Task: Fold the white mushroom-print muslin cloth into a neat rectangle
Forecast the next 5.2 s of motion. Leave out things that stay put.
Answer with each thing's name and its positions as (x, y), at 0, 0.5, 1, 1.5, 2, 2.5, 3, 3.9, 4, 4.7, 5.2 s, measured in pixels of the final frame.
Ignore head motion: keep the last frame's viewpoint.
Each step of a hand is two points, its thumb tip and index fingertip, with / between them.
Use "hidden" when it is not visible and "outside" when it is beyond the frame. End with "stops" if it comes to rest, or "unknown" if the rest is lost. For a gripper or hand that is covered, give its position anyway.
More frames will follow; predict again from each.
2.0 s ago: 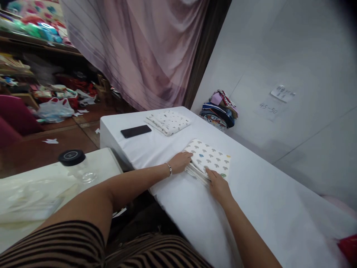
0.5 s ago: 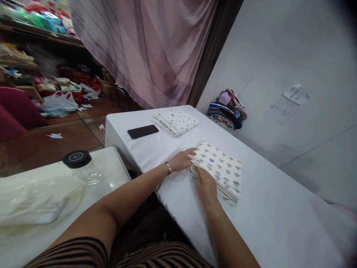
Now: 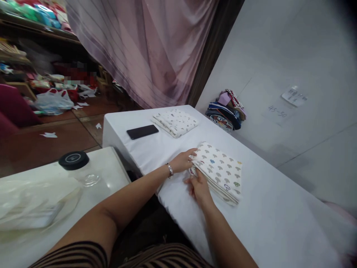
left hand: (191, 165)/(198, 149) (190, 166)/(197, 152) (191, 166)/(198, 156) (204, 158)/(208, 154) (205, 156)/(208, 148) (209, 157)/(208, 147) (209, 156)/(209, 147) (188, 170)/(197, 163) (188, 170)/(197, 164) (194, 167)/(204, 163) (197, 171)/(198, 174)
right hand: (191, 175)/(193, 167) (192, 165)/(191, 165) (191, 164)/(191, 165) (192, 168)/(191, 168) (191, 169)/(191, 173) (190, 166)/(190, 171) (187, 166)/(188, 170) (183, 179)/(186, 167) (185, 179)/(185, 168) (210, 187)/(208, 175) (211, 184)/(208, 182)

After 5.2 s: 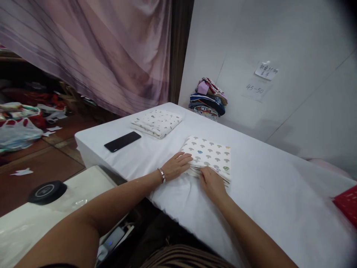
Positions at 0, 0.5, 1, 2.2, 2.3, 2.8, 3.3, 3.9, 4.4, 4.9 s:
left hand: (186, 166)/(189, 169) (187, 165)/(191, 166) (189, 167)/(190, 168) (191, 167)/(194, 165) (191, 168)/(194, 167) (189, 167)/(194, 165) (193, 168)/(195, 168) (194, 169)/(195, 170) (193, 165)/(194, 166) (190, 168)/(194, 166)
right hand: (202, 175)/(200, 173) (202, 174)/(199, 170) (202, 174)/(200, 173) (202, 176)/(201, 177) (203, 177)/(201, 178) (215, 182)/(211, 182) (217, 177)/(213, 173) (216, 180)/(212, 180) (219, 174)/(213, 168) (222, 180)/(215, 177)

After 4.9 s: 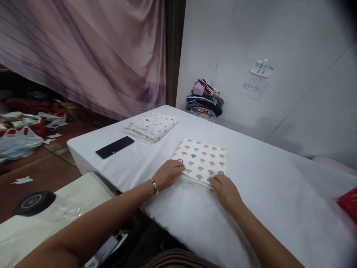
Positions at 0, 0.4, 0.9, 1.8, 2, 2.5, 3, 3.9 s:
white mushroom-print muslin cloth: (200, 160) (199, 161) (199, 159) (199, 161) (199, 161) (198, 161) (209, 177) (207, 178)
left hand: (181, 172)/(186, 170) (186, 174)/(190, 167) (187, 188)/(195, 173) (185, 166)/(187, 158) (185, 166)/(186, 157) (180, 155)/(177, 149) (189, 169)/(189, 161) (200, 165)/(195, 153)
right hand: (216, 184)/(209, 181) (215, 188)/(208, 180) (203, 183)/(200, 171) (206, 156)/(213, 150) (206, 156)/(213, 150) (219, 169)/(225, 160) (235, 172)/(235, 160) (212, 156)/(215, 149)

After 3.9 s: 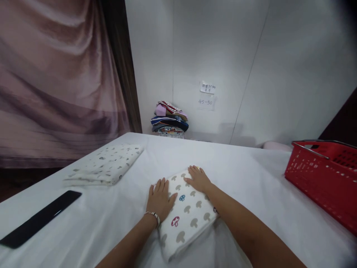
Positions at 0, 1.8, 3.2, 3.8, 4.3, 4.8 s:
right hand: (185, 178)/(188, 168) (214, 210)/(216, 190) (167, 189)/(169, 176) (185, 197)/(184, 185) (215, 209)/(217, 194) (215, 202)/(219, 194)

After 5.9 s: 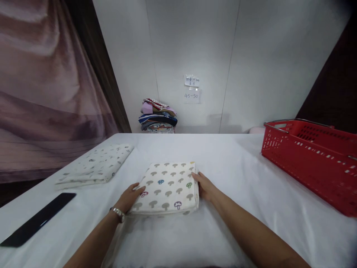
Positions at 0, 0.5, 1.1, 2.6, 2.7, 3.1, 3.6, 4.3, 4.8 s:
white mushroom-print muslin cloth: (168, 187) (185, 185) (185, 185) (188, 186) (187, 186) (184, 186) (186, 182) (189, 175) (191, 176)
left hand: (144, 186)/(139, 185) (160, 193)/(155, 188) (159, 225)/(156, 206) (176, 174)/(170, 166) (177, 175)/(170, 166) (167, 178)/(162, 169) (166, 184)/(163, 178) (158, 177)/(170, 181) (163, 174)/(164, 169)
right hand: (191, 173)/(194, 170) (201, 173)/(202, 168) (204, 178)/(212, 169) (205, 181)/(212, 171) (205, 181)/(212, 171) (206, 177)/(212, 170) unknown

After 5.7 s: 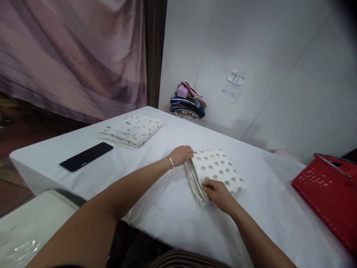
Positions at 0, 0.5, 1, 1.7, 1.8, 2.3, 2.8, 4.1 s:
left hand: (190, 158)/(194, 160) (187, 162)/(190, 163) (189, 164)/(193, 165) (193, 163)/(192, 165) (193, 163)/(192, 165) (193, 168)/(193, 170) (195, 171)/(192, 172) (194, 171)/(194, 173)
right hand: (205, 188)/(201, 189) (202, 191)/(199, 190) (202, 189)/(200, 189) (201, 181)/(202, 185) (203, 180)/(202, 185) (204, 180)/(202, 184) (206, 178)/(204, 182) (200, 180)/(200, 181)

